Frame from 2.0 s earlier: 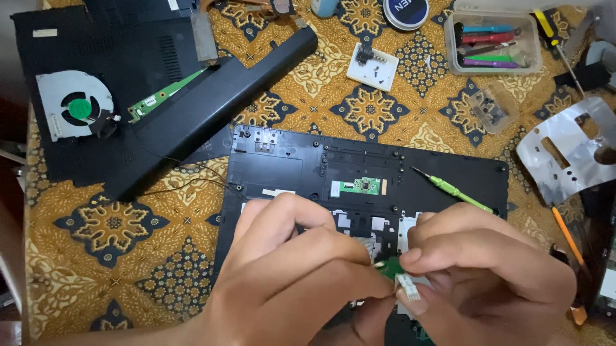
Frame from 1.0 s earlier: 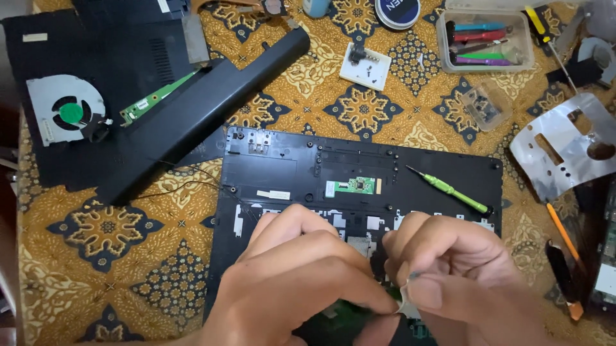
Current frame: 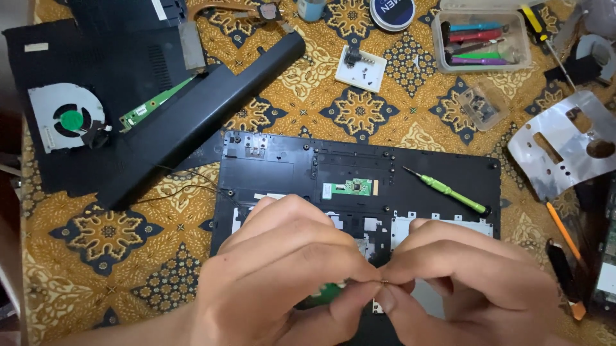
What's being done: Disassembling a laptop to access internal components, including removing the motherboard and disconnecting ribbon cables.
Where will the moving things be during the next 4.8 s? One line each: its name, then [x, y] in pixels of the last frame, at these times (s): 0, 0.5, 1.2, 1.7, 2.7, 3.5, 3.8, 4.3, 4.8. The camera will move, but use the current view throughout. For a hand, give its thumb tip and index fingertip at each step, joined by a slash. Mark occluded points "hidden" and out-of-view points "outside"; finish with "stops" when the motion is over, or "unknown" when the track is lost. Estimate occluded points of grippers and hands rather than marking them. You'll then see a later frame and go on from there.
long green circuit board with white ribbon cable: [327, 292] [376, 274] [349, 231] [363, 231] [358, 249] [359, 250] [365, 250] [393, 260] [404, 262]
left hand: [379, 274]/[366, 284] [375, 271]/[380, 254] [346, 211]/[347, 203] [343, 240]/[348, 203] [345, 261]/[361, 235] [344, 264]/[360, 239] [347, 262]/[361, 249] [358, 298]/[389, 289] [379, 309]/[391, 247]
right hand: [376, 280]/[380, 275] [405, 286]/[400, 287] [369, 246]/[368, 219] [390, 237]/[395, 216] [405, 253]/[412, 231] [407, 254]/[409, 230] [408, 255]/[409, 239] [442, 255]/[434, 236] [448, 247]/[439, 231]

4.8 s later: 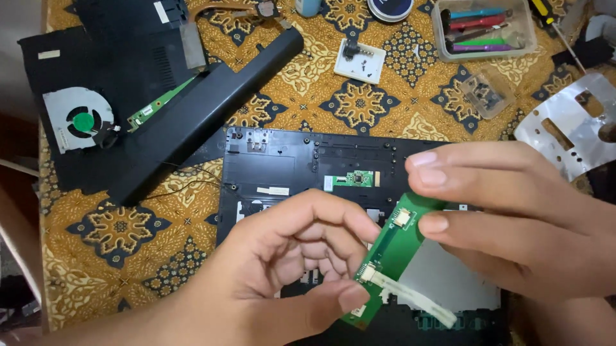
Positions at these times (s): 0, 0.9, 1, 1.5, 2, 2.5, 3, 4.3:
long green circuit board with white ribbon cable: [393, 252] [386, 242] [386, 242] [386, 244] [385, 246] [384, 246] [386, 246] [87, 26]
left hand: [364, 296]/[377, 236] [370, 294]/[366, 240] [368, 294]/[364, 240] [368, 297]/[364, 242] [368, 294]/[365, 243] [366, 295]/[364, 244] [366, 296]/[364, 245] [72, 50]/[72, 30]
right hand: [440, 236]/[429, 220] [431, 209]/[419, 203] [429, 208]/[417, 202] [426, 212]/[418, 205] [431, 216]/[417, 208] [431, 216]/[417, 209] [430, 216]/[420, 209] [462, 201]/[458, 159]

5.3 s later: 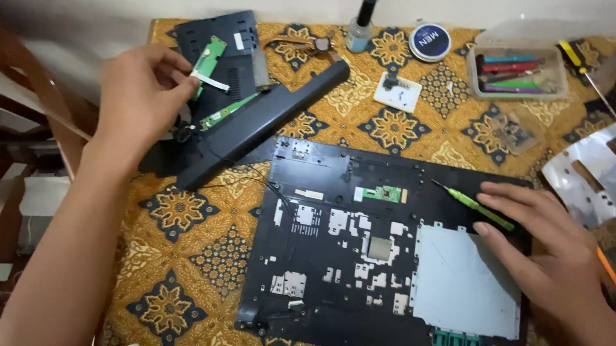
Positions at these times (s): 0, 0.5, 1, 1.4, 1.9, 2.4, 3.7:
lime green precision screwdriver: [472, 204] [482, 204] [527, 193] [507, 205] [490, 199] [489, 196] [490, 187]
left hand: [195, 79]/[189, 75] [317, 144]/[318, 145] [363, 214]/[373, 200] [357, 214]/[367, 199] [352, 216]/[364, 194] [352, 217]/[363, 195] [367, 179]/[358, 187]
right hand: [480, 230]/[480, 193] [481, 217]/[477, 196] [511, 213]/[501, 189] [499, 215]/[494, 191] [499, 210]/[496, 185] stops

